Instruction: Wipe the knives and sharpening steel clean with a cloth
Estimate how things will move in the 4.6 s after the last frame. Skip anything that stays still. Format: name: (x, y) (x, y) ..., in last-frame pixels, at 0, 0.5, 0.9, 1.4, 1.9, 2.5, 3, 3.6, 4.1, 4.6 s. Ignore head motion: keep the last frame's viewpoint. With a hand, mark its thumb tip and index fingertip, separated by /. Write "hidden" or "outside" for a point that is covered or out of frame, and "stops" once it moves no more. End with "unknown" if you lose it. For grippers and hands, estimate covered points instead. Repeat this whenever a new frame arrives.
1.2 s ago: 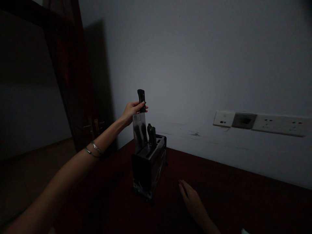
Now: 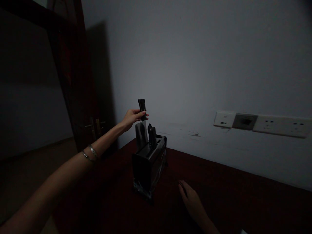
cleaver with curved black handle: (141, 128) (143, 132) (145, 132) (144, 134) stops
cleaver with riveted black handle: (154, 137) (154, 137) (154, 137) (154, 137) (154, 137) (154, 137) (152, 136) (151, 134) (149, 126) (154, 106)
left hand: (146, 112)/(147, 113) (147, 127)/(148, 126) (149, 136)/(149, 135) (148, 141)/(149, 139) (148, 142)/(148, 139) (136, 138)/(136, 132) (113, 151)/(118, 147) (106, 155)/(113, 152) stops
right hand: (180, 187)/(179, 182) (180, 187)/(179, 182) (180, 188)/(179, 182) (180, 188)/(178, 182) (180, 188)/(179, 182) (173, 165)/(173, 155) (150, 142)/(152, 135) (149, 137)/(151, 133) (147, 111)/(150, 108) (151, 85)/(157, 81)

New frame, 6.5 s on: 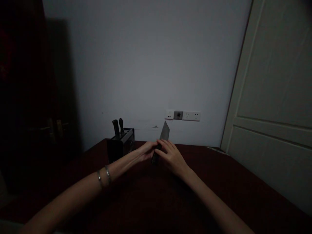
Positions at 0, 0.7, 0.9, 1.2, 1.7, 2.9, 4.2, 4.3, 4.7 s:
cleaver with riveted black handle: (162, 140) (161, 144) (161, 151) (159, 156) (161, 161) (163, 163) (163, 159) stops
black and white cloth: hidden (179, 176) (180, 177) (179, 175) (180, 142) (165, 141) (161, 152) (163, 145) (159, 153)
left hand: (159, 143)/(164, 142) (155, 146)/(158, 150) (155, 152)/(158, 156) (152, 158)/(155, 161) (154, 163)/(157, 167) (157, 163)/(161, 171) stops
right hand: (161, 155)/(154, 150) (182, 184)/(179, 172) (183, 186)/(180, 173) (184, 180)/(181, 174) (183, 144)/(183, 137) (165, 141)/(162, 139) (164, 153)/(160, 152) (166, 145)/(161, 144) (162, 154)/(157, 153)

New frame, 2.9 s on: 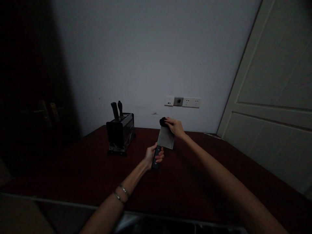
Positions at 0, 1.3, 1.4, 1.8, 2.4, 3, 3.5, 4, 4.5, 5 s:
black and white cloth: (165, 123) (162, 134) (163, 127) (160, 134) (163, 120) (163, 123) (164, 139) (168, 121) (163, 134) (158, 139)
right hand: (166, 123)/(162, 121) (165, 134)/(160, 133) (167, 127)/(162, 126) (163, 135)/(158, 134) (166, 121)/(161, 119) (167, 124)/(161, 122) (169, 140)/(163, 137) (172, 121)/(166, 119) (167, 136)/(160, 134) (159, 143)/(154, 142)

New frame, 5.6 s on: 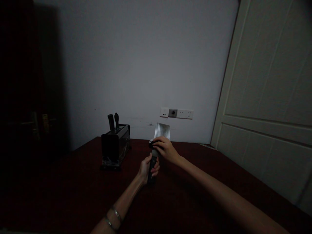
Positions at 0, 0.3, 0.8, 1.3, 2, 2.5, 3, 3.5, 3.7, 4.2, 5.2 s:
black and white cloth: (154, 144) (153, 146) (158, 129) (165, 127) (171, 129) (171, 131) (167, 154) (163, 155) (158, 155) (156, 149) (160, 150)
right hand: (154, 148)/(151, 147) (155, 149)/(152, 148) (159, 130)/(156, 130) (165, 127)/(162, 127) (171, 128)/(168, 128) (171, 131)/(167, 130) (169, 154)/(163, 153) (166, 156)/(161, 156) (162, 157)/(157, 157) (159, 150)/(154, 150) (158, 150)/(154, 151)

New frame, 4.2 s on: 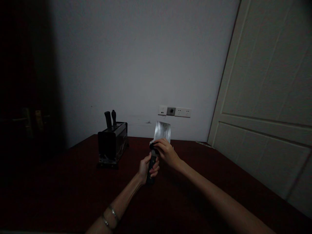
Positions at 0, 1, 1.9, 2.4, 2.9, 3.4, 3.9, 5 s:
cleaver with riveted black handle: (159, 146) (158, 147) (159, 145) (155, 143) (151, 140) (151, 139) (152, 143) (162, 140)
black and white cloth: (154, 146) (158, 147) (163, 158) (167, 160) (173, 168) stops
left hand: (152, 152)/(157, 160) (152, 152)/(156, 160) (151, 152)/(155, 161) (149, 148)/(154, 155) (150, 147)/(153, 151) (153, 148)/(154, 149) (156, 151)/(157, 153) (154, 157)/(158, 158)
right hand: (157, 148)/(152, 148) (156, 148)/(151, 148) (161, 158)/(156, 157) (163, 162)/(160, 157) (167, 154)/(165, 152) (157, 151)/(155, 156) (157, 150)/(152, 163) (168, 148)/(166, 161)

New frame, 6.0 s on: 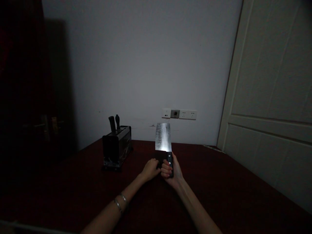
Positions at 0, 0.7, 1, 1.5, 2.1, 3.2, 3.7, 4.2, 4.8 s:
cleaver with riveted black handle: (164, 144) (159, 149) (162, 148) (161, 144) (161, 144) (159, 147) stops
black and white cloth: (160, 165) (158, 137) (165, 147) (165, 143) (166, 142) (161, 127) (161, 126) (159, 126) (155, 125)
left hand: (160, 170)/(161, 167) (152, 143)/(157, 136) (163, 152)/(166, 150) (163, 152)/(171, 150) (163, 150)/(171, 147) (161, 131)/(167, 129) (161, 130)/(165, 128) (157, 129)/(164, 127) (154, 128)/(159, 126)
right hand: (171, 152)/(170, 166) (165, 156)/(165, 169) (168, 156)/(167, 168) (167, 155)/(166, 168) (168, 155)/(166, 168) (166, 156)/(163, 170) stops

